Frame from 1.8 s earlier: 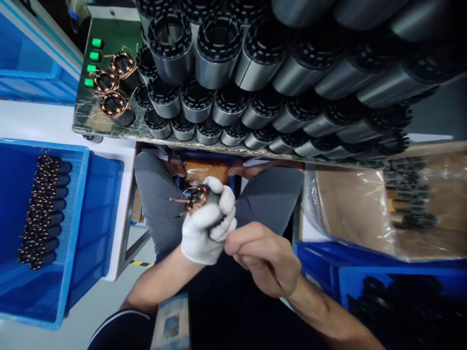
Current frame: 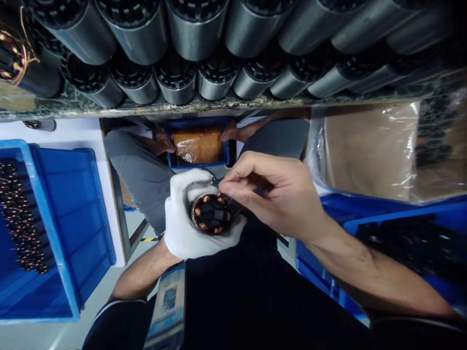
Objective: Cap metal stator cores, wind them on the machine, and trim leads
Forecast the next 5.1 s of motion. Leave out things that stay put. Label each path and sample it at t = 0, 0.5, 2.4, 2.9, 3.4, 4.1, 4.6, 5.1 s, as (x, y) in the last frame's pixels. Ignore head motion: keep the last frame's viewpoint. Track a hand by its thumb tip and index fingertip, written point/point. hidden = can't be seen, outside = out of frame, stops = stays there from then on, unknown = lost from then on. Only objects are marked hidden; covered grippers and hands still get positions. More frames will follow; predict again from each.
copper-wound stator: (212, 214) (206, 229) (227, 220) (226, 210) (229, 223) (199, 214) (123, 220) (30, 137)
copper-wound stator: (20, 64) (20, 64) (20, 64) (20, 64) (20, 64) (20, 64) (15, 82) (132, 245)
left hand: (245, 218)/(212, 175) (241, 233)/(216, 210) (237, 218)/(237, 215) (238, 219)/(230, 223) (233, 217)/(231, 212) (218, 232)/(209, 207) (141, 217)/(130, 198) (72, 140)/(21, 115)
right hand: (215, 187)/(227, 195) (216, 205)/(226, 201) (255, 199)/(257, 220) (243, 213)/(281, 225) (238, 229)/(276, 225) (224, 204)/(237, 216) (11, 78)/(44, 95) (146, 249)/(153, 252)

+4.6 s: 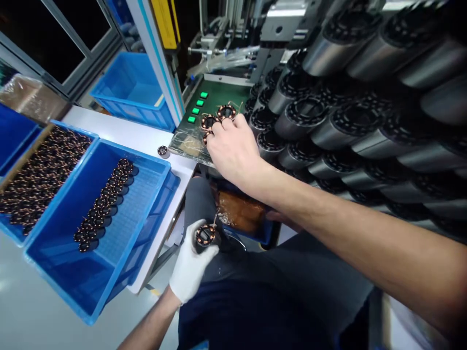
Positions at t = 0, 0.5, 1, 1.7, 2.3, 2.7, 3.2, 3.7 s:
copper-wound stator: (206, 237) (203, 163) (223, 141) stops
copper-wound stator: (211, 139) (224, 263) (278, 282) (301, 261) (320, 253) (307, 239) (279, 239) (298, 263)
left hand: (217, 244)/(205, 222) (212, 171)/(201, 151) (280, 313)/(268, 227) (325, 303)/(324, 254) (350, 290)/(334, 232) (336, 247)/(315, 240) (311, 250)/(284, 233) (329, 292)/(305, 230)
right hand: (213, 138)/(211, 146) (228, 274)/(240, 280) (279, 295)/(289, 298) (451, 335)/(409, 333) (380, 277)/(353, 295) (334, 291)/(357, 329) (302, 324)/outside (306, 253)/(308, 253)

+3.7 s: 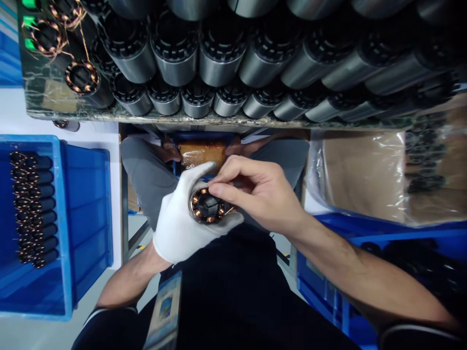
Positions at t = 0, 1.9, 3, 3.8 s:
copper-wound stator: (208, 204) (238, 216) (233, 230) (64, 217)
left hand: (238, 215)/(212, 168) (254, 225)/(246, 216) (237, 224)/(226, 228) (77, 213)/(69, 192)
right hand: (200, 196)/(209, 192) (250, 226)/(276, 229) (251, 241)/(266, 237) unknown

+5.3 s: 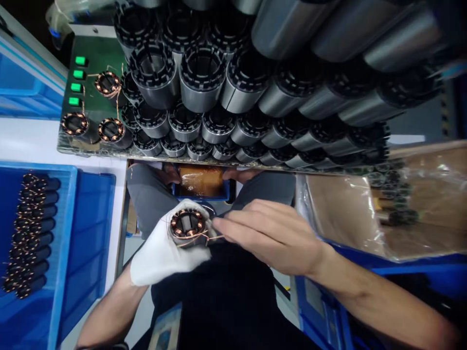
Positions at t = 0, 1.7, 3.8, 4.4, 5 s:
copper-wound stator: (188, 227) hidden (228, 234) (235, 245) (224, 251)
right hand: (230, 235)/(217, 231) (238, 298)/(267, 301) (240, 236)/(258, 249) (256, 274)/(268, 265) (253, 277)/(261, 253)

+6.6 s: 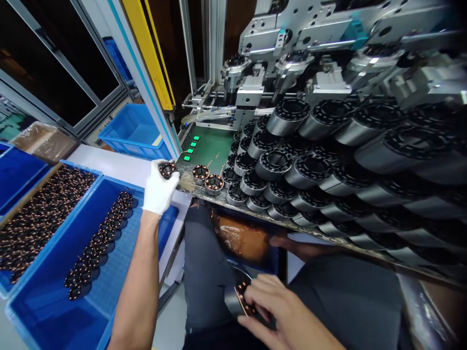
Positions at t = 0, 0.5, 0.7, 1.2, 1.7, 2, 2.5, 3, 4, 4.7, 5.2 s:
copper-wound stator: (167, 171) (187, 166) stops
copper-wound stator: (239, 298) (289, 301) (301, 281) (303, 286) (304, 270) (330, 286) (317, 281) (282, 264) (313, 296) (320, 323) (325, 306)
left hand: (181, 175)/(172, 165) (251, 291)/(245, 231) (318, 318)/(291, 271) (325, 321)/(303, 287) (328, 295)/(290, 258) (349, 339)/(326, 279) (310, 285)/(301, 270) (299, 279)/(284, 257) (313, 324)/(310, 295) (303, 324)/(308, 307) (325, 324)/(300, 340)
right hand: (244, 314)/(255, 325) (280, 308)/(285, 321) (300, 314)/(293, 282) (356, 334)/(339, 329) outside/(332, 343) (337, 316)/outside (366, 337)/outside outside unknown

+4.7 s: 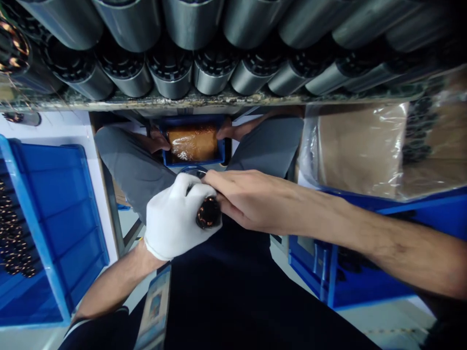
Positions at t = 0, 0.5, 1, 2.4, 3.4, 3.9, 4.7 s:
copper-wound stator: (209, 213) (206, 199) (217, 217) (189, 199) (134, 214) (156, 213) (161, 180)
light-blue handled wire cutters: hidden hidden hidden hidden hidden (219, 206) (198, 176)
left hand: (210, 208)/(211, 196) (211, 213)/(206, 222) (226, 218)/(229, 216) (208, 197)/(207, 194) (166, 216)/(144, 197) (195, 209)/(151, 183) (181, 181)/(161, 169)
right hand: (217, 197)/(208, 198) (226, 211)/(254, 216) (246, 206)/(260, 217) unknown

